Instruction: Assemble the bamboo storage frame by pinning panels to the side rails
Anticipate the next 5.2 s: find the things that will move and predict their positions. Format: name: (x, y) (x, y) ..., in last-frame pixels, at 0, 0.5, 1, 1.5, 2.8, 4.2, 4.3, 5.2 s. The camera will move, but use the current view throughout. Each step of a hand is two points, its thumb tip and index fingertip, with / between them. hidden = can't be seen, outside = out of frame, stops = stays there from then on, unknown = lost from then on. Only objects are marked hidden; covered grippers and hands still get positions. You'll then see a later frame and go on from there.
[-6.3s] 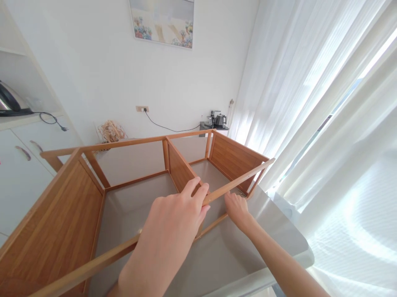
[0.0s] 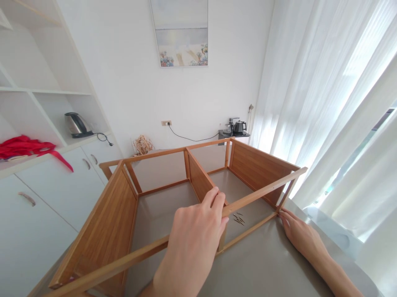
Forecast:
small metal screw: hidden hidden (246, 224) (237, 215) (232, 207) (231, 207) (231, 206) hidden
black hex key: hidden hidden (272, 244) (259, 234) (259, 226) (256, 220) stops
left hand: (218, 216)/(221, 201) (220, 215)/(221, 200) (219, 215)/(221, 198) (223, 219)/(222, 197) (224, 217)/(223, 199) (225, 211)/(228, 200) (226, 211)/(229, 201) (224, 209)/(225, 207)
right hand: (283, 218)/(277, 217) (283, 218)/(279, 214) (257, 229)/(255, 224) (247, 224)/(244, 226) (244, 217)/(237, 208) (239, 213)/(232, 206) (240, 213)/(232, 206) (266, 227)/(260, 224)

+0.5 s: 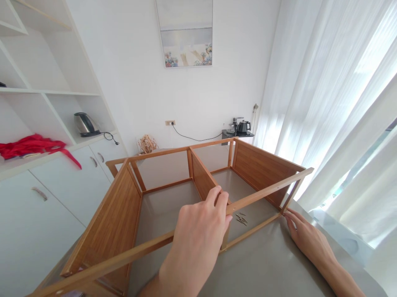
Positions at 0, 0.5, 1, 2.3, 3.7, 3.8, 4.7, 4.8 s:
small metal screw: hidden (248, 223) (240, 214) (235, 205) (234, 206) (234, 205) hidden hidden
black hex key: hidden (275, 243) (261, 233) (261, 225) (259, 219) stops
left hand: (223, 214)/(224, 198) (222, 213)/(224, 196) (226, 217)/(225, 195) (226, 215)/(226, 198) (228, 209)/(231, 198) (229, 209)/(232, 199) (226, 208)/(228, 205) (226, 208)/(227, 207)
right hand: (288, 219)/(283, 215) (260, 228)/(258, 223) (250, 223)/(246, 225) (246, 215)/(240, 206) (242, 211)/(235, 205) (243, 212)/(235, 205) (269, 227)/(263, 223) (267, 225)/(261, 221)

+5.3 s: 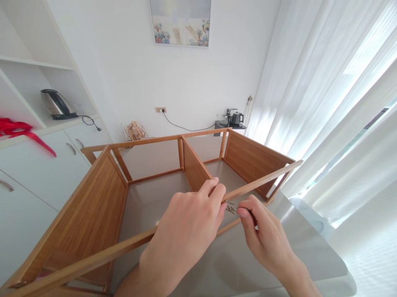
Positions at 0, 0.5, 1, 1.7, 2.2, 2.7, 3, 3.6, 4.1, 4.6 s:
black hex key: (250, 213) (229, 207) (229, 203) (228, 202) (229, 204) (229, 205) (233, 204) (229, 203) stops
left hand: (219, 201)/(220, 195) (217, 202)/(220, 197) (216, 202)/(219, 201) (218, 201)/(220, 193) (216, 205)/(217, 204) (216, 206)/(218, 204) (214, 202)/(215, 207) (213, 202)/(214, 209) (214, 202)/(215, 211) (215, 204)/(217, 205)
right hand: (241, 211)/(239, 218) (238, 214)/(231, 212) (240, 214)/(231, 210) (251, 213)/(233, 209) (230, 214)/(225, 215) (230, 219)/(229, 222) (245, 218)/(236, 215) (250, 211)/(234, 208) (249, 212)/(231, 209) (238, 214)/(232, 214)

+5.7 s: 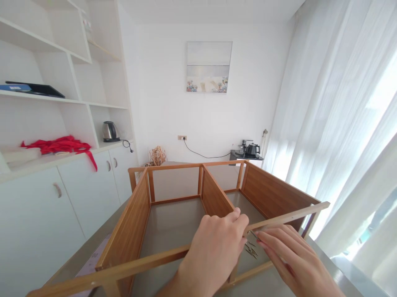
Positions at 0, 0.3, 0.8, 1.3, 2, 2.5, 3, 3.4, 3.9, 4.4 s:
left hand: (243, 239)/(243, 234) (241, 241)/(244, 229) (242, 236)/(245, 222) (241, 237)/(244, 222) (238, 231)/(246, 222) (241, 236)/(244, 224) (242, 236)/(243, 227) (239, 233)/(241, 232) (239, 232)/(239, 235) (243, 237)/(241, 232)
right hand: (266, 249)/(257, 242) (268, 248)/(260, 244) (265, 249)/(258, 245) (268, 248)/(258, 246) (270, 245)/(258, 248) (272, 243)/(258, 246) (267, 247)/(258, 246) (268, 246)/(259, 248) (268, 241)/(257, 244) unknown

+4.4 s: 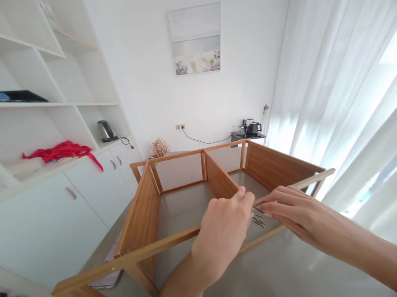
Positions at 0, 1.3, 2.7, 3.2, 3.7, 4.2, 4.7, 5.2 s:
left hand: (251, 213)/(249, 208) (251, 212)/(247, 208) (248, 211)/(247, 209) (251, 212)/(248, 207) (250, 209)/(249, 210) (247, 209)/(251, 203) (249, 210)/(251, 205) (250, 209)/(253, 197)

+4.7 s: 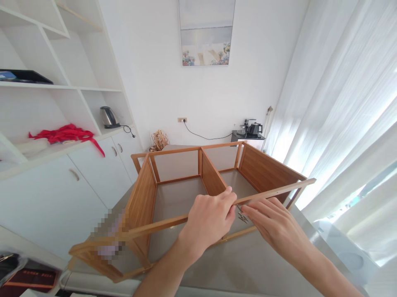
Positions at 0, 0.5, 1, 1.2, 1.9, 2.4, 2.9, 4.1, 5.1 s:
right hand: (252, 215)/(243, 214) (249, 213)/(248, 222) (238, 217)/(236, 218) (240, 220)/(239, 218) (252, 215)/(242, 212) (251, 212)/(241, 213) (248, 219)/(242, 216) (254, 211)/(242, 212) (254, 212)/(242, 212)

